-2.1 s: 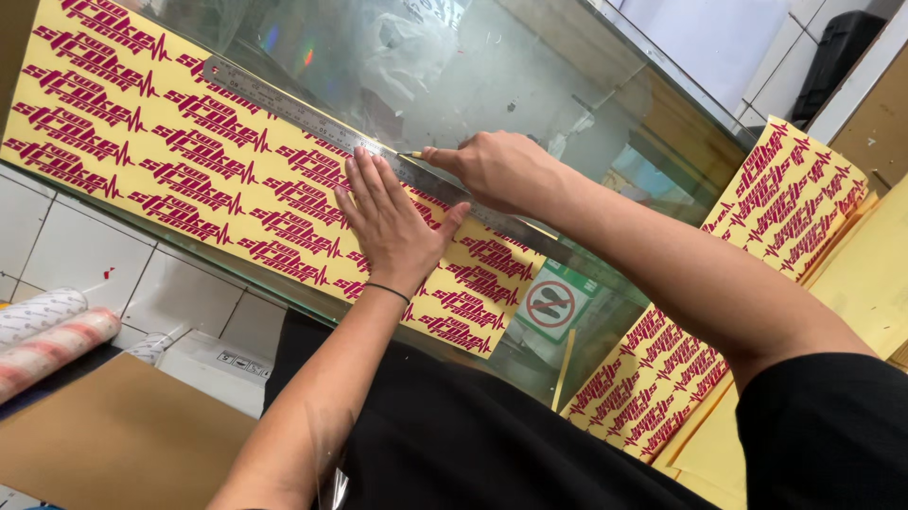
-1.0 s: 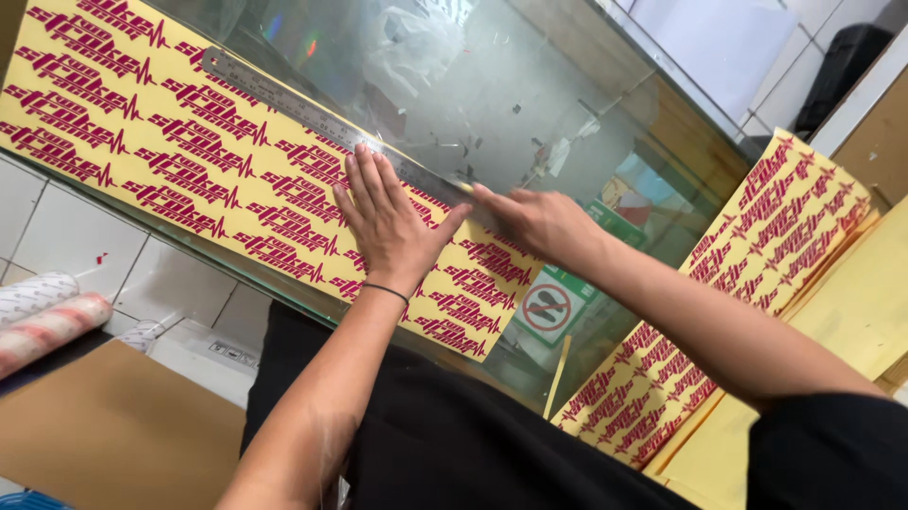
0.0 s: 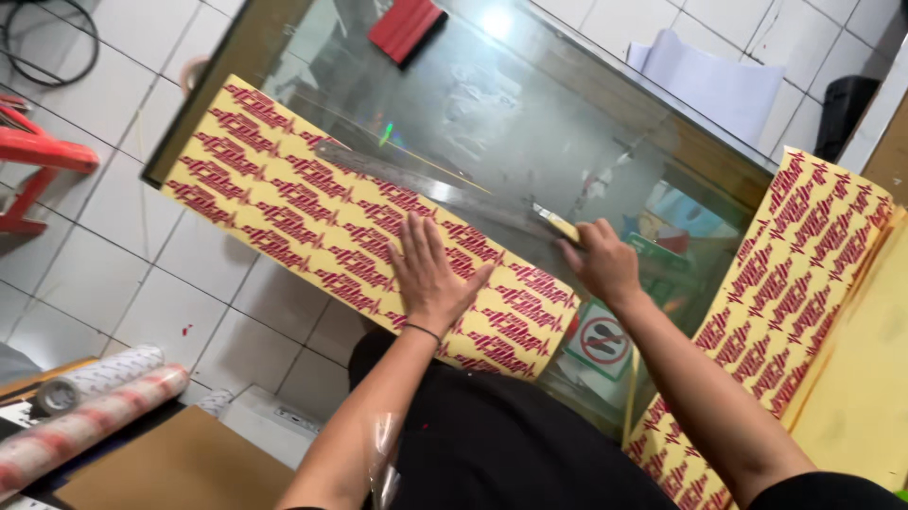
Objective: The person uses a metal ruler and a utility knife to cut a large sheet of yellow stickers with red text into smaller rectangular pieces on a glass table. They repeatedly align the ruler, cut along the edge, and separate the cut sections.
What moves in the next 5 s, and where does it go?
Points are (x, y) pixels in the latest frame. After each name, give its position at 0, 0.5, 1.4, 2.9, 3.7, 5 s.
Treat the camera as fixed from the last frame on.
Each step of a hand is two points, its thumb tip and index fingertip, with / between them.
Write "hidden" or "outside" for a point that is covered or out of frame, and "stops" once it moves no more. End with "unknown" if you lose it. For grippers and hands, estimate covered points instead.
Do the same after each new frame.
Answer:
yellow sticker sheet with red text: (362, 234) (356, 241) (371, 229) (369, 204) (375, 208) (306, 191)
long metal ruler: (447, 194) (447, 188) (595, 47) (596, 156) stops
yellow utility knife: (559, 224) (552, 219) (626, 161) (548, 343) (581, 324) (550, 296)
left hand: (494, 268)/(428, 219) (459, 262)/(428, 214) (420, 92)/(419, 99) (396, 205)/(404, 149) (400, 197)/(404, 148) (121, 77)/(108, 67)
right hand: (557, 243)/(573, 230) (563, 237)/(574, 220) (599, 156)/(622, 163) (541, 336)/(557, 330) (572, 329)/(569, 326) (517, 279)/(534, 293)

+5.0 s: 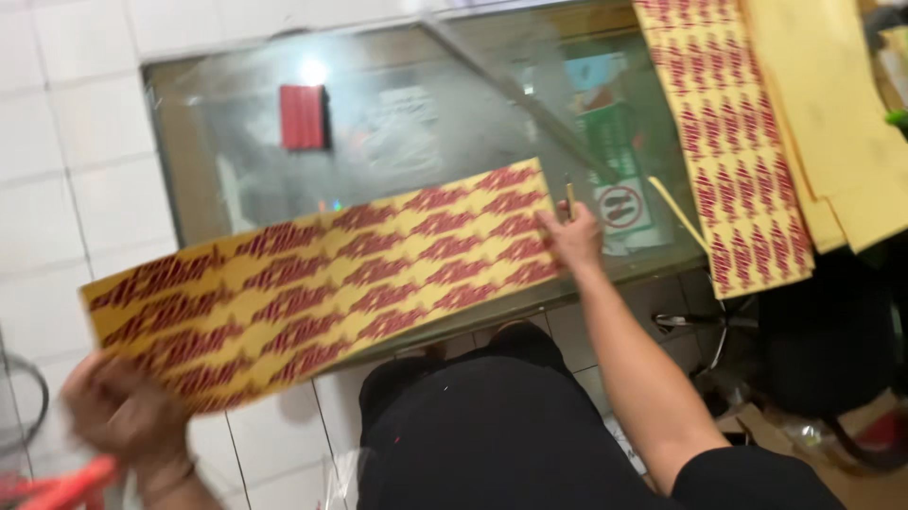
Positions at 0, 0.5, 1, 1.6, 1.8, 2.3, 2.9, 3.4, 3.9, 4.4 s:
yellow sticker sheet with red text: (348, 283) (444, 200) (557, 103) (712, 153) (717, 149) (694, 152) stops
yellow sticker sheet with red text: hidden hidden (800, 89) (800, 89) (800, 89) (791, 42) outside outside (505, 30) (355, 245)
yellow utility knife: (570, 201) (606, 207) (833, 243) (858, 328) (905, 209) outside outside (864, 60) (784, 57) (563, 150)
right hand: (538, 212)/(556, 211) (575, 204)/(565, 200) (769, 242)/(772, 257) (810, 310)/(813, 322) (852, 215)/(872, 214) (878, 169)/(872, 178) outside (842, 69)/(827, 71) (768, 67)/(706, 63) (527, 171)/(535, 174)

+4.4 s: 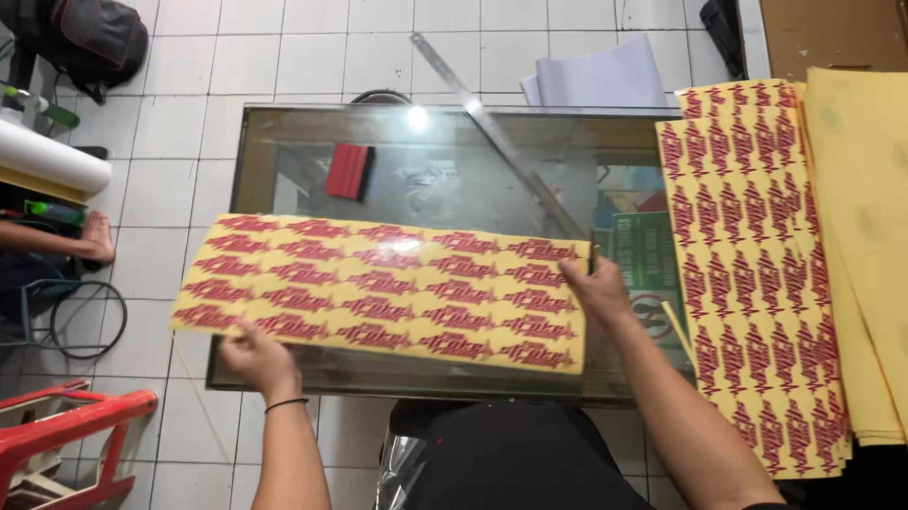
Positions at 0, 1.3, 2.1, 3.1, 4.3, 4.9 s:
yellow utility knife: (592, 255) (618, 225) stops
red squeegee with black edge: (349, 171) (425, 235) (528, 271) (445, 297) (161, 319) (429, 268)
left hand: (245, 328)/(245, 334) (408, 255)/(408, 263) (379, 303)/(359, 266) (462, 303)/(451, 307) (164, 317)/(162, 338) (388, 275)/(394, 262)
right hand: (557, 264)/(565, 269) (411, 252)/(424, 242) (506, 286)/(521, 296) (480, 326)/(483, 304) (492, 307)/(502, 291) (409, 279)/(423, 269)

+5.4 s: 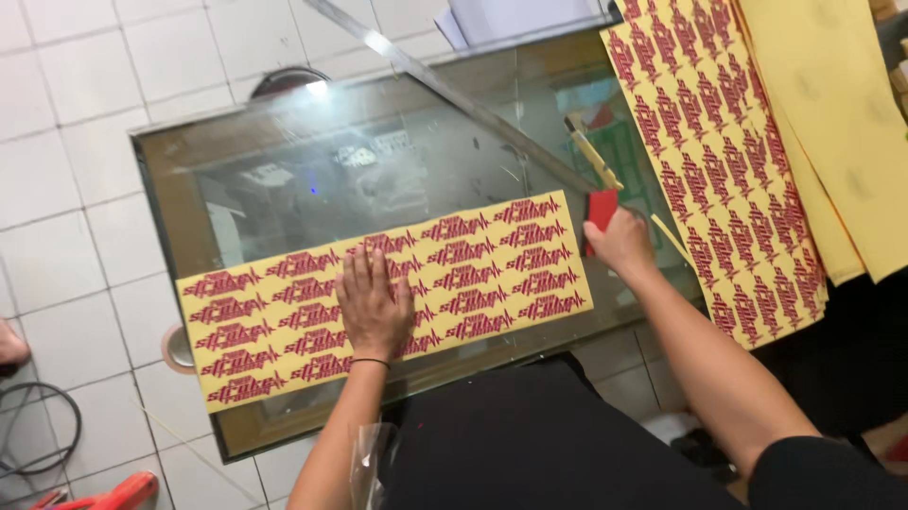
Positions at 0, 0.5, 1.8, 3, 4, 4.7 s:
long metal ruler: (457, 96) (457, 96) (457, 96) (457, 96) (464, 106) (531, 143)
yellow utility knife: (593, 156) (593, 156) (593, 156) (593, 156) (599, 171) (623, 266)
red squeegee with black edge: (600, 215) (587, 272) (438, 288) hidden (631, 111) (631, 111)
left hand: (403, 280)/(379, 250) (367, 290)/(356, 268) (250, 370)/(233, 350) (569, 231)/(526, 212) (525, 257)/(516, 240) (523, 257)/(517, 231)
right hand: (579, 227)/(599, 229) (562, 285)/(585, 300) (403, 313)/(424, 310) (552, 274)/(553, 255) (591, 193)/(594, 176) (600, 285)/(598, 269)

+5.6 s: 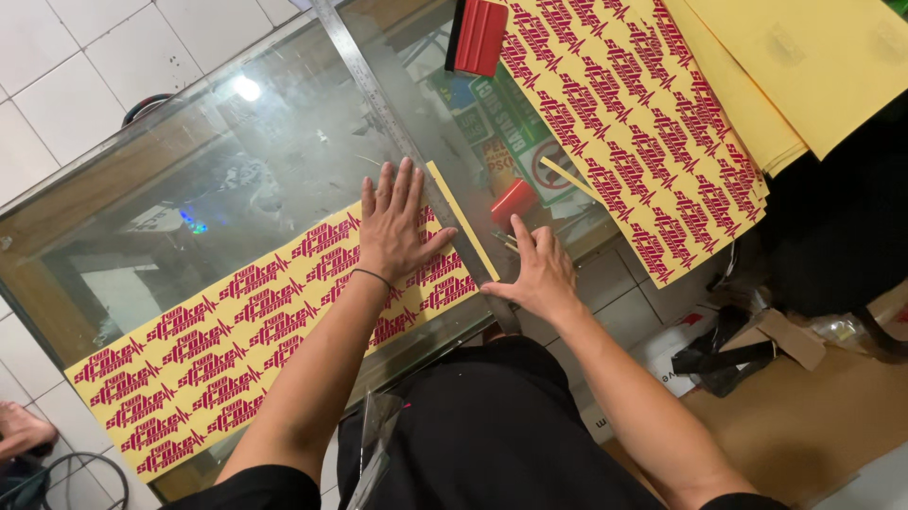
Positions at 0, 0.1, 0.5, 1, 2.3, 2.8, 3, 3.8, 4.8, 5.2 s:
yellow utility knife: (511, 244) (510, 241) (512, 243) (511, 244) (511, 244) (511, 244) (511, 245) (479, 195) (480, 250) (521, 314)
left hand: (458, 230)/(420, 171) (458, 231)/(420, 171) (457, 231)/(419, 172) (457, 234)/(420, 174) (459, 236)/(424, 174) (460, 236)/(424, 175) (461, 236)/(424, 175) (471, 255)/(421, 175) (470, 252)/(424, 176) (467, 260)/(422, 180)
right hand: (479, 291)/(516, 218) (480, 293)/(516, 218) (486, 296)/(515, 218) (488, 297)/(516, 218) (490, 298)/(514, 219) (490, 297)/(515, 220) (491, 297)/(515, 219) (479, 214)/(480, 191) (497, 278)/(481, 253) (536, 345)/(523, 317)

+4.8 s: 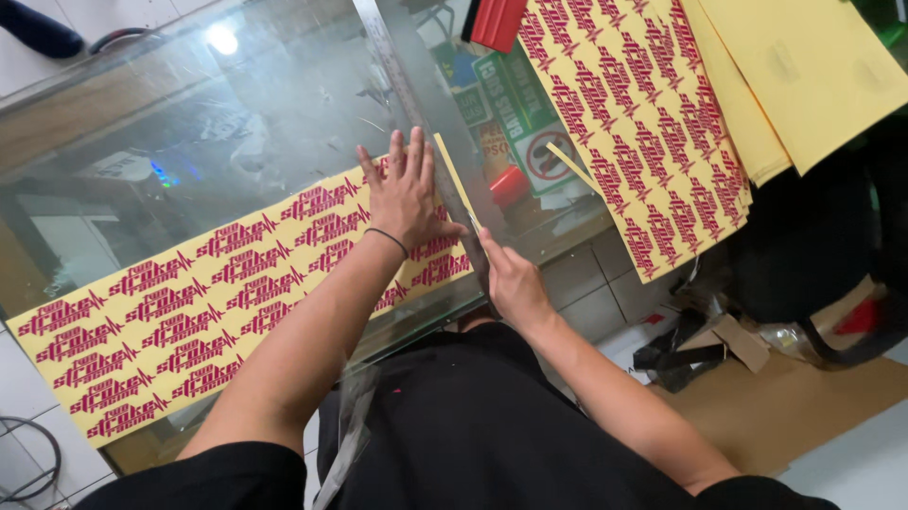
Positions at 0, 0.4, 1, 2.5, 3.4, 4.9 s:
yellow sticker sheet with red text: (248, 290) (248, 290) (256, 287) (271, 285) (263, 297) (263, 297)
long metal ruler: (418, 130) (416, 133) (395, 159) (383, 140) (246, 246) (219, 243)
yellow utility knife: (480, 231) (515, 298) (485, 226) (520, 262) (419, 204) (410, 215)
left hand: (470, 232)/(430, 149) (466, 240)/(428, 153) (464, 275)/(413, 192) (292, 285)/(225, 267) (98, 306)/(30, 326) (75, 301)/outside
right hand: (494, 261)/(479, 234) (526, 331)/(515, 303) (482, 244)/(488, 243) (508, 277)/(515, 249) (416, 191)/(417, 177) (405, 192)/(398, 181)

